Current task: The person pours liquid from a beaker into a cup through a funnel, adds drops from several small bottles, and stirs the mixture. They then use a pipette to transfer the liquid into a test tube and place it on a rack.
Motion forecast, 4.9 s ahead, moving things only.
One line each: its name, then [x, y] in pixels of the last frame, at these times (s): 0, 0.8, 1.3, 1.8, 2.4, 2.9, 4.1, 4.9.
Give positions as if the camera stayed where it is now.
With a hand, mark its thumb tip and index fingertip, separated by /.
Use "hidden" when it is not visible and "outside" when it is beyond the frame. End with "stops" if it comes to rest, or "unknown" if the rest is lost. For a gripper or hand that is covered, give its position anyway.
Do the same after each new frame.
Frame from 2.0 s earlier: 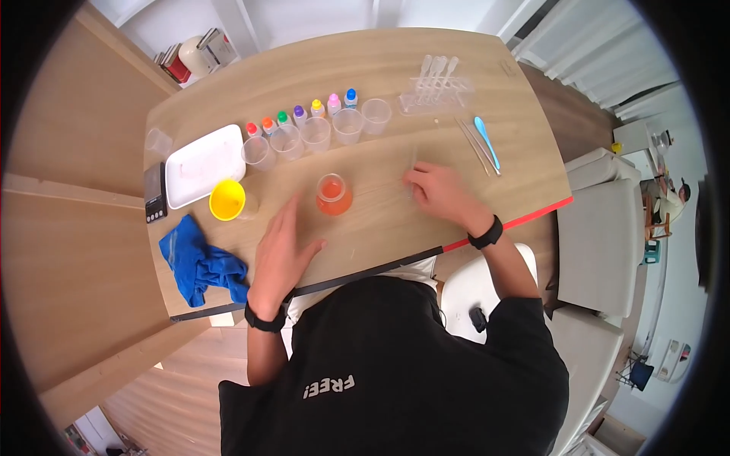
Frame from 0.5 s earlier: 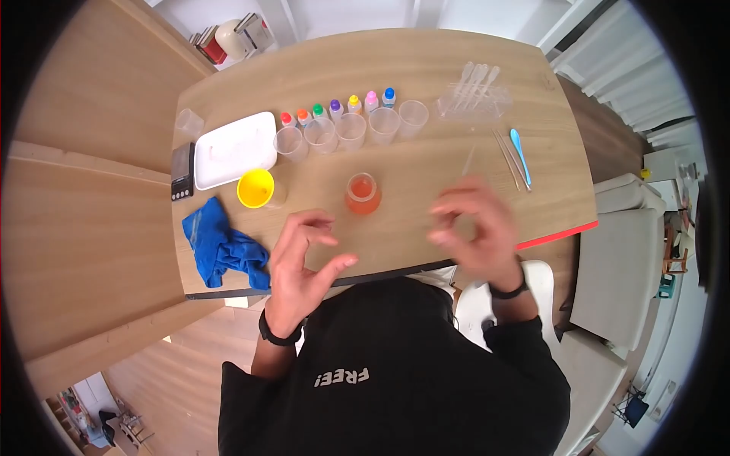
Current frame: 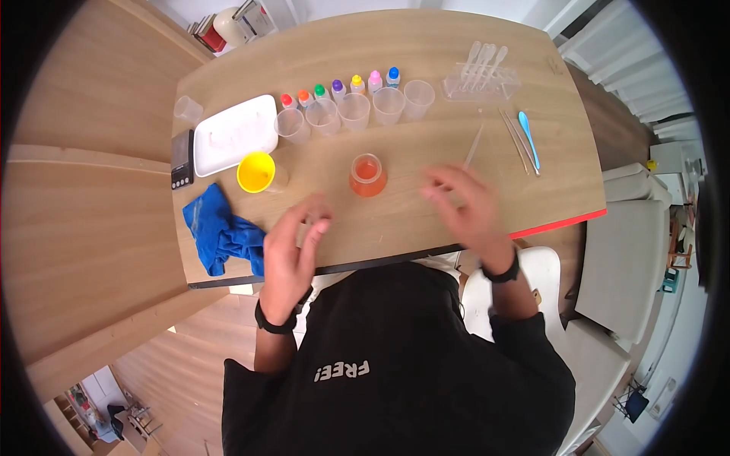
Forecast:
clear plastic pipette: [472, 150] [445, 145] [363, 143] [355, 156] [363, 156] [405, 146] [418, 145] [366, 153]
left hand: [328, 224]/[323, 200] [333, 189]/[334, 171] [335, 191]/[342, 169] [341, 192]/[346, 167] [343, 196]/[349, 166] stops
right hand: [425, 195]/[424, 173] [458, 175]/[451, 158] [388, 175]/[392, 153] [379, 170]/[384, 164] [382, 164]/[382, 154] [461, 139]/[452, 134] [477, 151]/[476, 140] [377, 160]/[378, 156]

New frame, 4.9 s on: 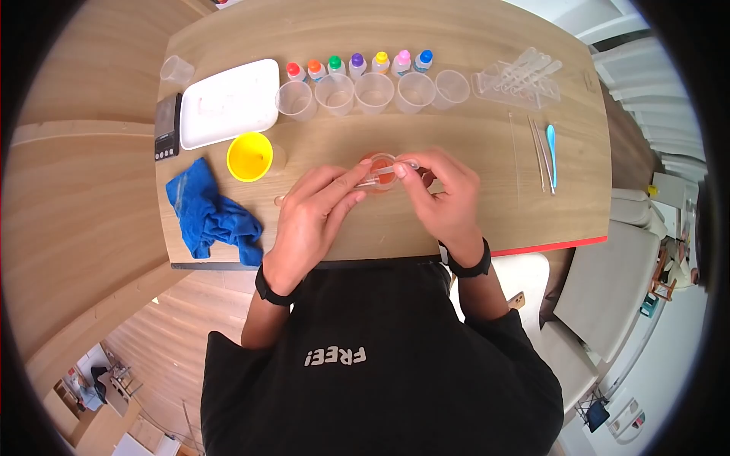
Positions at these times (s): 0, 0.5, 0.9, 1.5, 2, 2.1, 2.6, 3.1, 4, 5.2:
clear plastic pipette: [392, 169] [437, 166] [464, 164] [423, 178] [396, 174] [392, 172] [394, 170] [446, 169] [433, 173] [396, 172]
right hand: [396, 164]/[399, 159] [473, 164]/[468, 153] [522, 161]/[512, 149] [465, 172]/[465, 165] [396, 179]/[403, 165] [394, 175]/[399, 163] [400, 170]/[403, 162] [490, 166]/[484, 155] [484, 163]/[478, 160] [399, 168]/[403, 161]

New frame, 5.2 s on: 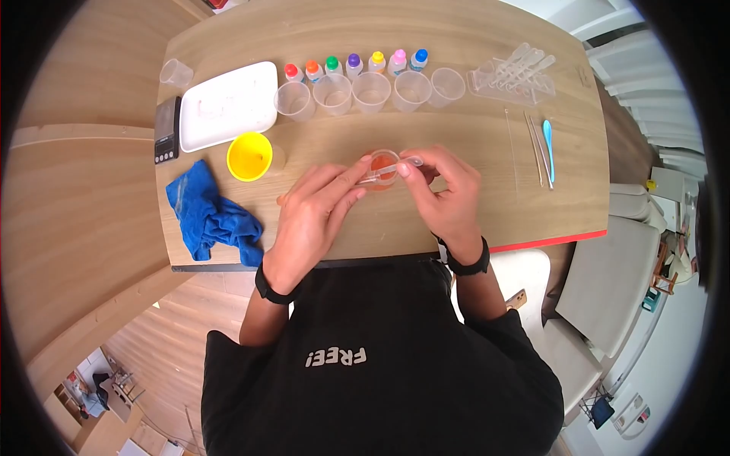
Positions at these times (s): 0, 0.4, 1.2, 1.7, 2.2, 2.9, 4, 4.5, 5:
clear plastic pipette: [395, 168] [431, 165] [431, 171] [428, 170] [392, 168] [455, 155] [400, 168] [393, 166] [450, 161]
right hand: [397, 163]/[402, 157] [456, 165]/[457, 154] [481, 162]/[477, 156] [448, 170]/[450, 160] [394, 163]/[397, 158] [504, 150]/[495, 141] [403, 169]/[409, 159] [399, 160]/[401, 154] [496, 155]/[486, 144]

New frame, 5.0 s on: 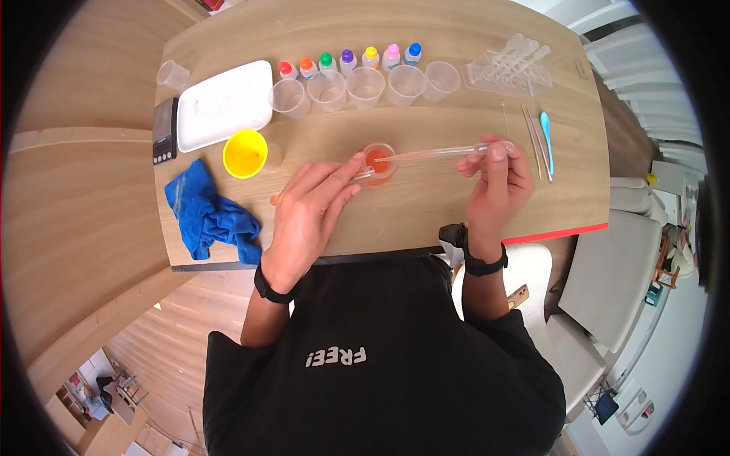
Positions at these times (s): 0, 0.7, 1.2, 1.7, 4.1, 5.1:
clear plastic pipette: [445, 153] [430, 161] [438, 154] [387, 165] [388, 163] [438, 158]
right hand: [492, 145]/[481, 134] [480, 148]/[472, 145] [470, 153]/[471, 147] [389, 161]/[393, 155] [392, 157]/[395, 151] [490, 145]/[480, 139]

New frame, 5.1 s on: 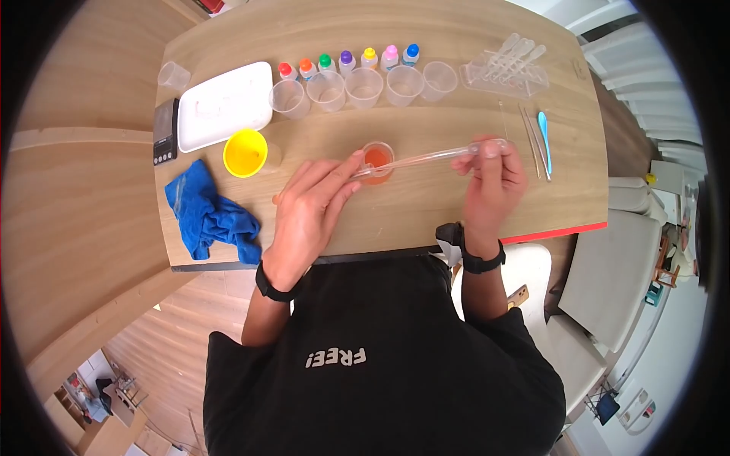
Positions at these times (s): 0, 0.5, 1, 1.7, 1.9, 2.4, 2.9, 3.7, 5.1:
clear plastic pipette: [436, 156] [451, 153] [385, 162] [431, 152] [441, 147] [427, 157] [416, 154] [402, 153] [404, 158]
right hand: [487, 143]/[477, 137] [498, 153]/[493, 147] [388, 156]/[391, 151] [469, 141]/[464, 133] [490, 135]/[479, 131] [477, 140]/[469, 137] [431, 149]/[432, 142] [412, 145]/[412, 140] [410, 156]/[415, 149]

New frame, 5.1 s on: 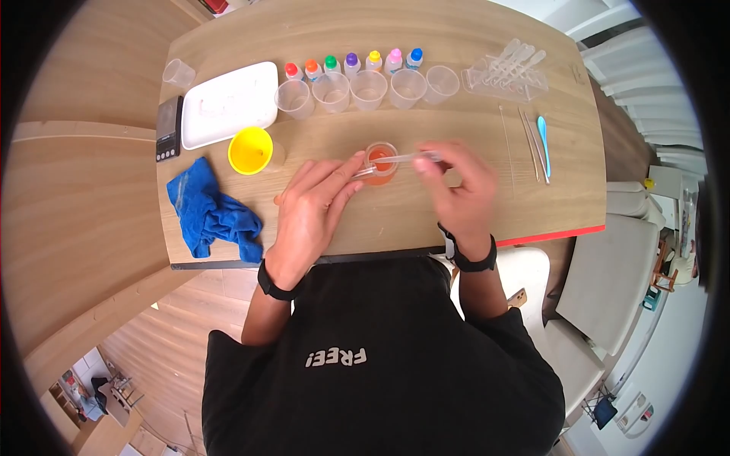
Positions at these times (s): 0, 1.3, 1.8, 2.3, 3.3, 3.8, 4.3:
clear plastic pipette: [407, 157] [451, 156] [442, 161] [389, 158] [442, 148] [428, 160] [435, 154]
right hand: [414, 155]/[419, 148] [506, 148]/[493, 142] [492, 156]/[484, 149] [390, 158]/[394, 151] [491, 139]/[478, 132] [479, 144]/[470, 139] [470, 151]/[466, 142]

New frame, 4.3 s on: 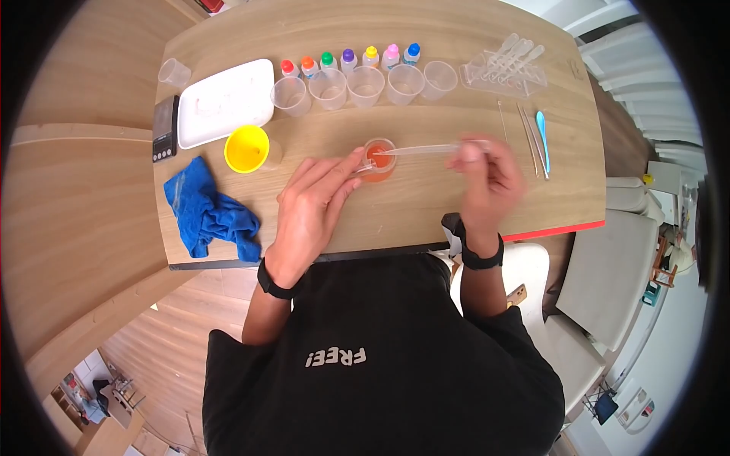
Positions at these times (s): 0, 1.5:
clear plastic pipette: [433, 149] [448, 150]
right hand: [469, 146]/[465, 137] [506, 142]/[493, 134]

